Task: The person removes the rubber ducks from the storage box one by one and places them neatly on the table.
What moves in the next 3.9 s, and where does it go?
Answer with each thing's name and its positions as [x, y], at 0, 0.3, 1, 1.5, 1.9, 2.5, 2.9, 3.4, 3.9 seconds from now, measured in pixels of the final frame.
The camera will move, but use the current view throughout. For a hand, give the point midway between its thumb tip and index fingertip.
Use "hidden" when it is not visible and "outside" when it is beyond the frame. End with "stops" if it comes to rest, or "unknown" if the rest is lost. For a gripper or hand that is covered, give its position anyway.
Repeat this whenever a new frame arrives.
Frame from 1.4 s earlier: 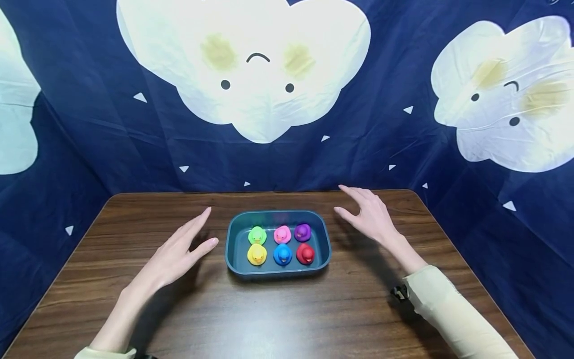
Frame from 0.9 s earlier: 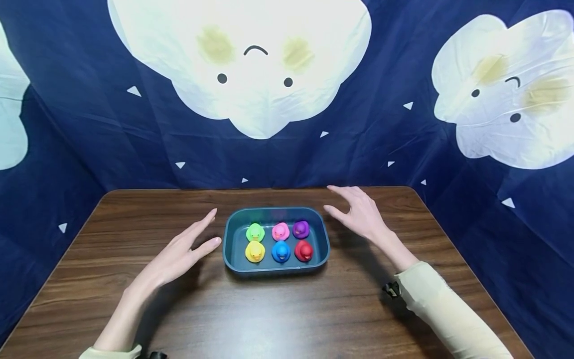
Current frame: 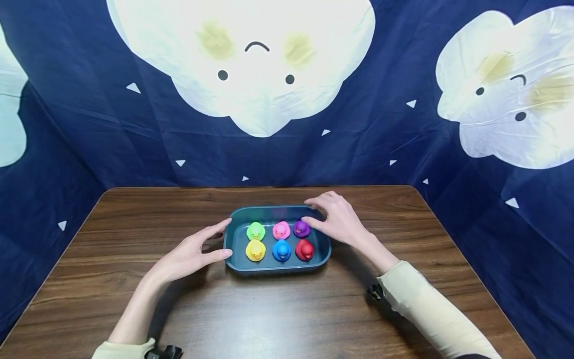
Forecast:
right hand: [296, 213] [292, 219] [290, 227] [290, 229] [290, 230] [290, 229] [289, 229] [289, 226] [291, 222]

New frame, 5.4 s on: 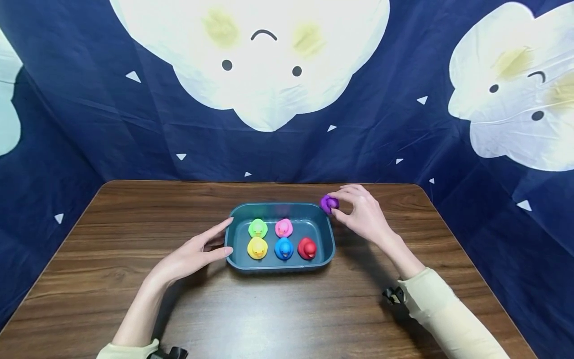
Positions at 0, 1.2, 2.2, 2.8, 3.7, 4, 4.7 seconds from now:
purple rubber duck: [329, 204] [339, 207] [339, 213] stops
right hand: [324, 204] [332, 207] [331, 212] [331, 213] [333, 211] [334, 206] [328, 206]

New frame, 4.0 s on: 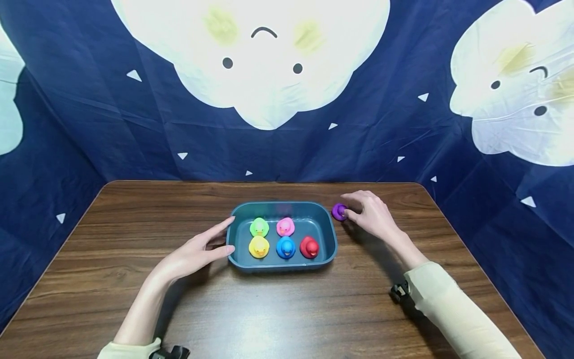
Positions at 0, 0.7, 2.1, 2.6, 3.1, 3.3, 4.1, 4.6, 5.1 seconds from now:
right hand: [335, 204] [329, 204] [308, 234] [302, 243] [301, 248] [301, 249] [301, 251] [301, 248] [302, 244]

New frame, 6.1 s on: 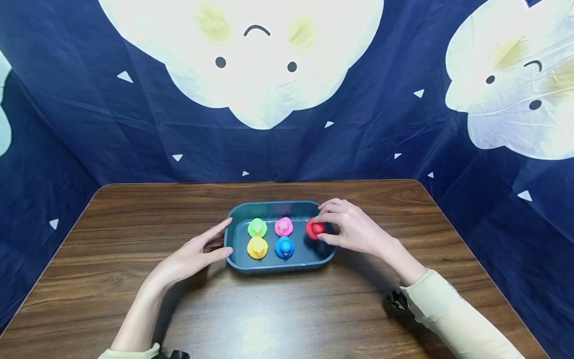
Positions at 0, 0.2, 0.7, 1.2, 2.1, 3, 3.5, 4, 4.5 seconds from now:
red rubber duck: [315, 228] [318, 224] [329, 215] [338, 211] [351, 207] stops
right hand: [308, 232] [312, 226] [323, 218] [332, 212] [345, 207] [352, 206] stops

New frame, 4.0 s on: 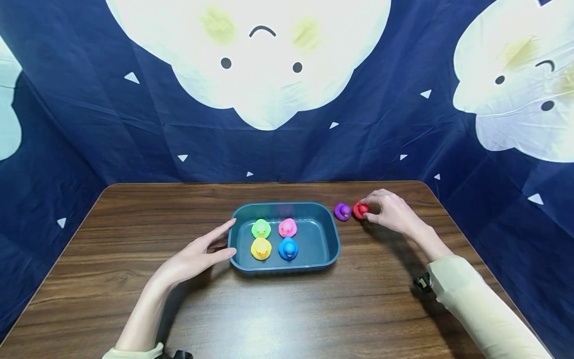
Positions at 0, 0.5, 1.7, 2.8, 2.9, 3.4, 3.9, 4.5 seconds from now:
right hand: [356, 211] [355, 212] [354, 211] [356, 196] [354, 197] [341, 199] [326, 201] [306, 210]

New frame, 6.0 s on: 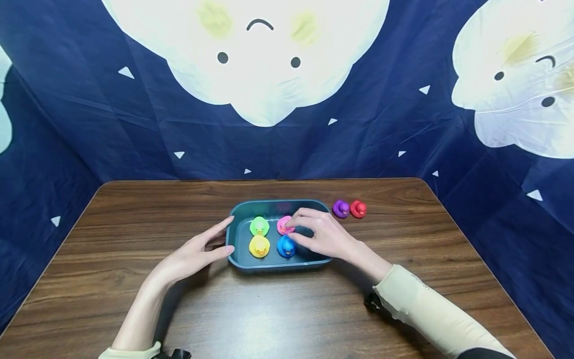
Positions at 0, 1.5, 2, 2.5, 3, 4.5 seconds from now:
blue rubber duck: [286, 246] [286, 247] [287, 246] [288, 244] [287, 240] [312, 221]
right hand: [279, 234] [276, 249] [277, 249] [278, 243] [278, 239] [304, 220]

